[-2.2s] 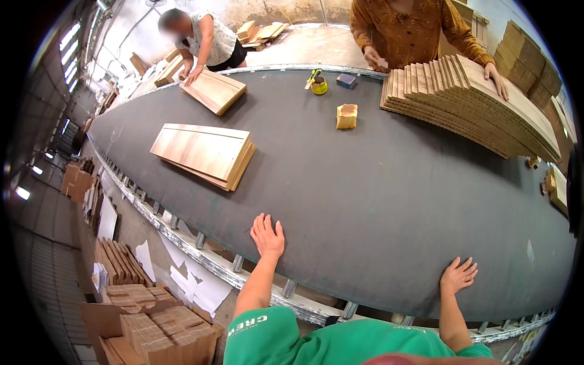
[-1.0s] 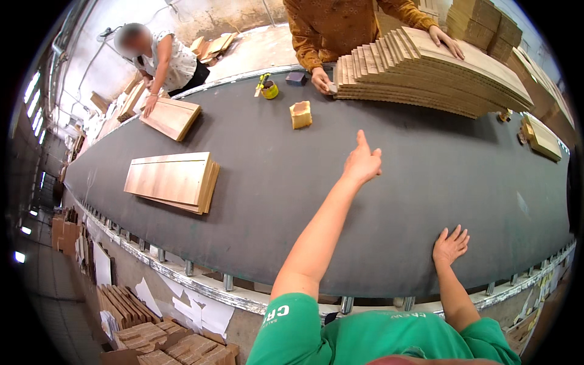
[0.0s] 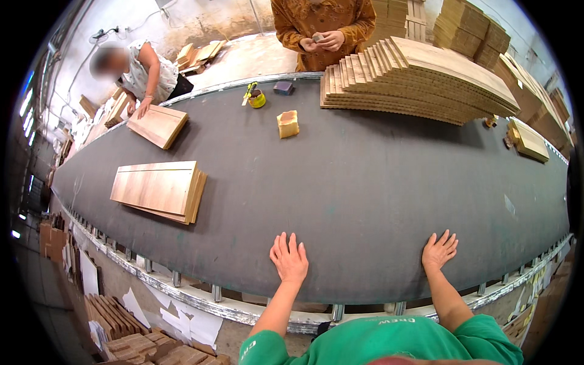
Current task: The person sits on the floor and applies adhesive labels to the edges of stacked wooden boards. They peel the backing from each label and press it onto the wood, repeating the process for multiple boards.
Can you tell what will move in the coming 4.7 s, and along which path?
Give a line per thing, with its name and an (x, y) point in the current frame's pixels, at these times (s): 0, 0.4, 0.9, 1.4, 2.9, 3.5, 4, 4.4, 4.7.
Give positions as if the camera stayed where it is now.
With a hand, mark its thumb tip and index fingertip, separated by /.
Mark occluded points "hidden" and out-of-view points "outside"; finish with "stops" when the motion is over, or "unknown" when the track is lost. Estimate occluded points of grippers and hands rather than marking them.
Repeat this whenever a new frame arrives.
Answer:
left hand: (301, 246)/(293, 235) (301, 247)/(292, 236) (303, 248)/(294, 237) (303, 246)/(294, 236) (359, 342)/(359, 337) (436, 338)/(435, 332) (518, 259)/(519, 248) (514, 242)/(512, 229) (523, 219)/(520, 213)

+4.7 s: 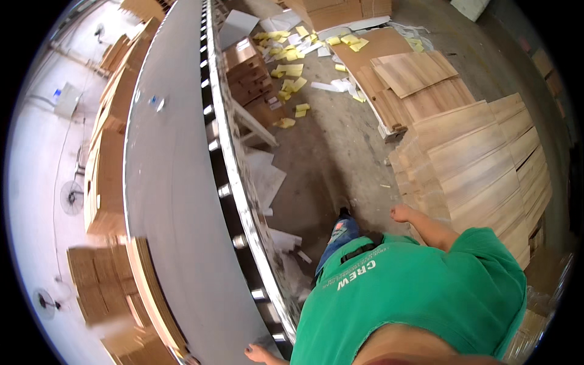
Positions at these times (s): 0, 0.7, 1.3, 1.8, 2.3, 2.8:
left hand: (250, 344)/(247, 349) (295, 118)/(291, 122) (259, 48)/(256, 54) (254, 17)/(253, 21) outside/(242, 2) outside
right hand: (391, 219)/(392, 218) (383, 107)/(387, 111) (336, 38)/(339, 41) outside outside outside

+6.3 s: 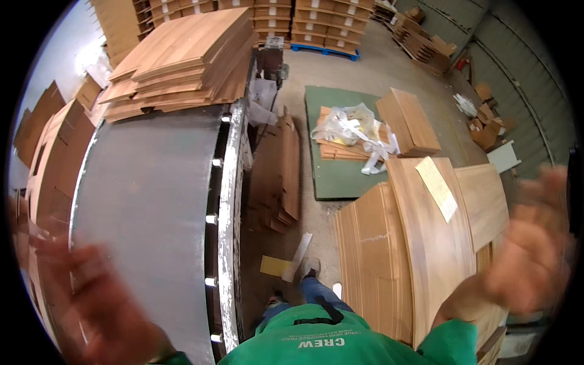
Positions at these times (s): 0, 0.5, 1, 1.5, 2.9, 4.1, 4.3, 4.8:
left hand: outside/(56, 276) (279, 296)/(272, 295) (279, 265)/(276, 266) (278, 250)/(275, 253) (244, 155)/(235, 144) (248, 156)/(238, 144) (248, 157)/(240, 144) (248, 149)/(231, 144)
right hand: (504, 215)/(503, 191) (333, 285)/(334, 283) (334, 234)/(340, 229) (333, 209)/(336, 207) (329, 149)/(331, 154) (335, 122)/(340, 123) (310, 106)/(311, 106) (250, 66)/(250, 64)

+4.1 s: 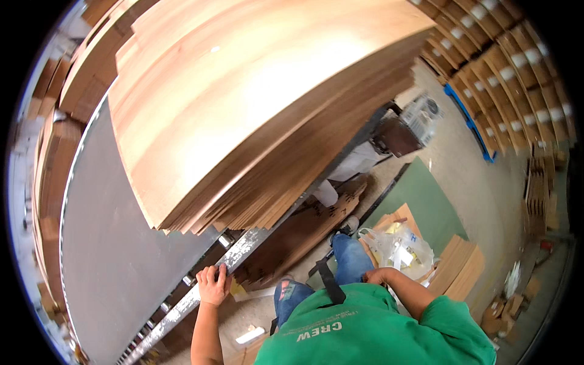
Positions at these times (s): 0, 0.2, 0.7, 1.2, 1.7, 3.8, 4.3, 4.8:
left hand: (229, 277)/(224, 265) (230, 277)/(226, 265) (231, 277)/(214, 262) stops
right hand: (362, 292)/(369, 290) (369, 243)/(371, 240) (348, 131)/(353, 124) (359, 123)/(362, 124) (352, 122)/(353, 119) (352, 241)/(351, 236) (346, 238)/(346, 235) (348, 225)/(350, 224)

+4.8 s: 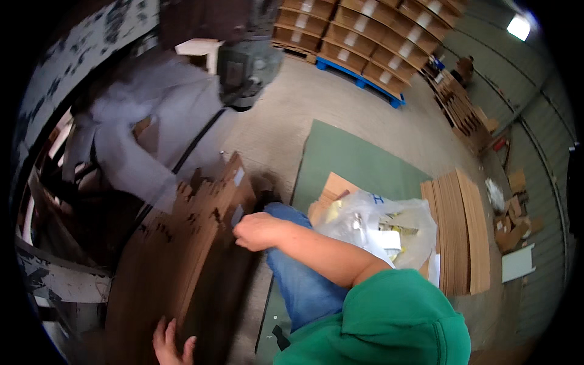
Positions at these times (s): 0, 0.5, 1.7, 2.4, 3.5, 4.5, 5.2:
translucent white plastic bag of labels: (379, 228) (379, 228) (380, 241) (371, 246) (364, 243) (366, 244) (373, 249)
left hand: (187, 338)/(171, 322) (194, 353)/(183, 341) (169, 326)/(134, 315) (142, 313)/(123, 302) (154, 320)/(143, 307) (164, 318)/(156, 310) (165, 316)/(158, 309)
right hand: (243, 243)/(247, 241) (303, 238)/(302, 233) (370, 254)/(373, 252) (391, 219)/(391, 219) (390, 212)/(391, 209) (391, 208)/(387, 209) (363, 243)/(363, 244)

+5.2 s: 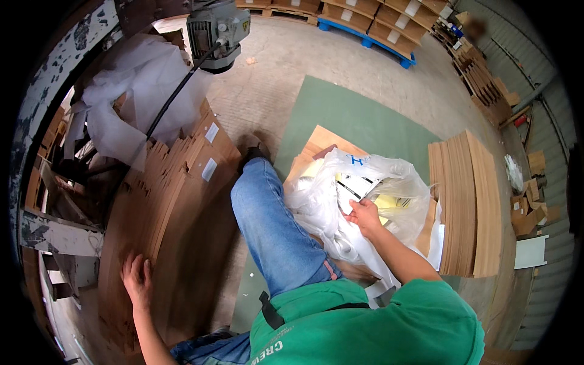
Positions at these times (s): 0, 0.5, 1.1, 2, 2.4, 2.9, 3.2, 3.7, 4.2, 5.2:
translucent white plastic bag of labels: (354, 210) (354, 210) (351, 200) (354, 196) stops
strip of warning labels with yellow backing: (386, 206) (386, 206) (386, 206) (383, 219) (391, 189) (97, 306) (106, 303) (125, 293) (142, 260) (154, 299)
left hand: (144, 264)/(139, 258) (145, 264)/(140, 258) (146, 267)/(142, 262) (150, 263)/(148, 259) (156, 264)/(153, 260) (123, 252)/(154, 240) (145, 275)/(138, 257) (149, 271)/(146, 255) (151, 268)/(136, 252) (191, 287)/(162, 252)
right hand: (350, 200)/(351, 202) (365, 190)/(373, 185) (347, 165)/(348, 164) (390, 214)/(384, 209) (404, 204)/(403, 200) (182, 245)/(163, 252) (168, 256)/(153, 261) (158, 232)/(147, 218) (164, 225)/(158, 216) (192, 279)/(188, 275)

